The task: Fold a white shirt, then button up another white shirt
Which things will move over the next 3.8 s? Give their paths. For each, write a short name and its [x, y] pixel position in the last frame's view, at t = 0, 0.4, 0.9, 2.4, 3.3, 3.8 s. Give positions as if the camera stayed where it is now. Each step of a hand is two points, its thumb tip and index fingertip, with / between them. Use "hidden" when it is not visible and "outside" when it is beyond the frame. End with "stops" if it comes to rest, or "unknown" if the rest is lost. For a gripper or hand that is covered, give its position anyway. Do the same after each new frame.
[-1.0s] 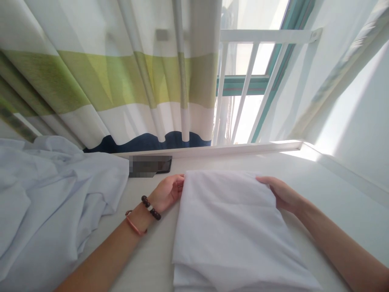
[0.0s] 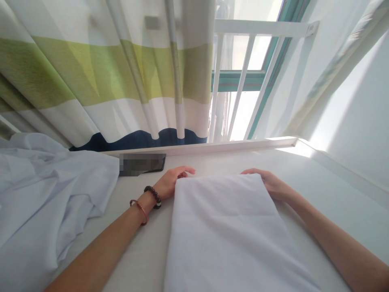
folded white shirt: [230, 233] [230, 229] [228, 228] [223, 227] [209, 229] [206, 234]
left hand: [192, 181]/[195, 176] [193, 181]/[199, 171] [190, 183]/[200, 177] [209, 186]/[200, 170] [179, 191]/[172, 174] [180, 188]/[178, 176]
right hand: [248, 186]/[245, 180] [249, 180]/[242, 169] [253, 175]/[242, 170] [226, 176]/[228, 170] [241, 194]/[257, 203] [238, 190]/[233, 179]

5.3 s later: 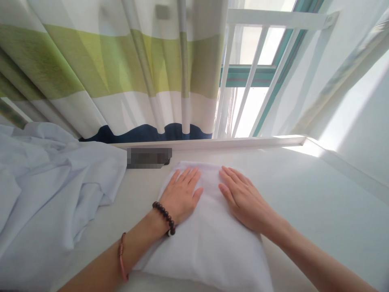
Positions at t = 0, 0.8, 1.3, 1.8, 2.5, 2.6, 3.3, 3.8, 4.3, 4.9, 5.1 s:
folded white shirt: [207, 223] [203, 211] [211, 203] [214, 181] [211, 181] [211, 181] [210, 181] [211, 183] [211, 183] [214, 207] [214, 210]
left hand: [200, 189]/[200, 174] [194, 182]/[191, 167] [166, 233]/[175, 224] [173, 209]/[179, 204] [176, 204]/[181, 194] [176, 204]/[180, 194] [177, 203]/[194, 198] [170, 210]/[191, 205] [178, 222]/[193, 203] [182, 163]/[178, 161] [186, 166]/[180, 164]
right hand: [222, 184]/[219, 171] [216, 237]/[213, 198] [261, 247]/[249, 216] [255, 201]/[254, 193] [261, 206]/[252, 204] [260, 207]/[252, 206] [254, 201]/[236, 189] [258, 208]/[237, 202] [257, 209]/[236, 203] [235, 156]/[228, 155] [228, 157]/[224, 157]

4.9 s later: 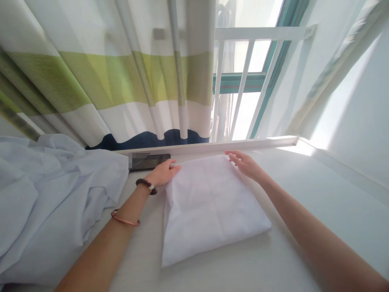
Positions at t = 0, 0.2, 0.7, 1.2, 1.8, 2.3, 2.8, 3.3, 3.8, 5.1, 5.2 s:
folded white shirt: [211, 206] [212, 209] [213, 208] [213, 210] [205, 210] [214, 207] [207, 209] [207, 209] [202, 209] [208, 210] [208, 209]
left hand: [181, 166]/[177, 164] [184, 169]/[179, 167] [186, 159]/[185, 156] [199, 171]/[200, 164] [197, 180]/[188, 165] [210, 210]/[206, 189] [184, 206]/[182, 188] [199, 174]/[193, 162] [199, 175]/[191, 161] [194, 222]/[194, 188] [199, 195]/[197, 183]
right hand: [229, 157]/[224, 157] [224, 159]/[220, 159] [231, 158]/[232, 160] [225, 159]/[222, 155] [216, 210]/[218, 184] [225, 189]/[223, 173] [222, 187]/[221, 178] [221, 168]/[225, 160] [211, 198]/[218, 176] [240, 230]/[237, 191] [235, 205]/[232, 182]

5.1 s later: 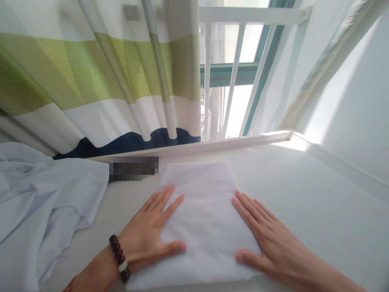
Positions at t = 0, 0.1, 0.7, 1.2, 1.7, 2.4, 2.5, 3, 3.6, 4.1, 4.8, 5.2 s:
folded white shirt: [199, 223] [200, 224] [200, 221] [199, 227] [212, 214] [306, 165] [308, 165] [293, 168] [292, 167] [293, 163] [300, 162] [302, 159]
left hand: [184, 239]/[183, 197] [189, 207]/[187, 192] [186, 176]/[179, 163] [173, 254]/[170, 204] [175, 230]/[157, 195] [233, 180]/[227, 167] stops
right hand: [236, 245]/[231, 198] [230, 217]/[226, 187] [219, 180]/[226, 165] [234, 241]/[230, 200] [245, 185]/[243, 176] [272, 160]/[276, 151] [277, 158]/[281, 150] [282, 147]/[290, 139] [273, 140]/[279, 136] [256, 139]/[261, 135] [252, 150]/[257, 141] [257, 165]/[260, 152]

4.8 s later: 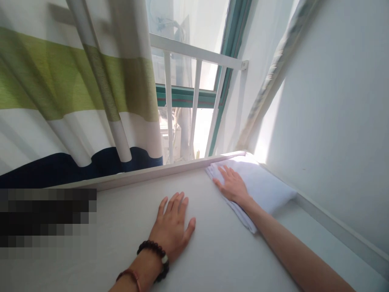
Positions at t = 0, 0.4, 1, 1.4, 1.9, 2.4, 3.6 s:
folded white shirt: [252, 190] [253, 212] [247, 202] hidden hidden hidden hidden
left hand: [191, 217]/[188, 200] [192, 216]/[189, 201] [193, 220]/[188, 202] [134, 272]/[139, 242] outside unknown
right hand: [214, 176]/[218, 166] [217, 194]/[221, 178] [253, 187]/[256, 179] [215, 215]/[221, 192] outside outside outside

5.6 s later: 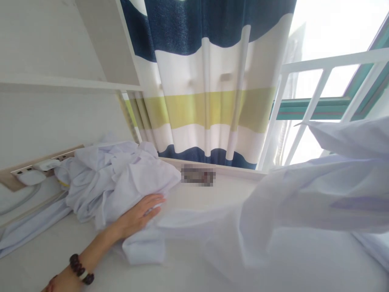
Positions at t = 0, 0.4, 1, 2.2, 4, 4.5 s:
crumpled white shirt: hidden [294, 222] [283, 226] [296, 224] [276, 237] [275, 243]
left hand: [159, 209]/[165, 200] [167, 200]/[171, 196] [155, 194]/[157, 189] [191, 188]/[193, 181] unknown

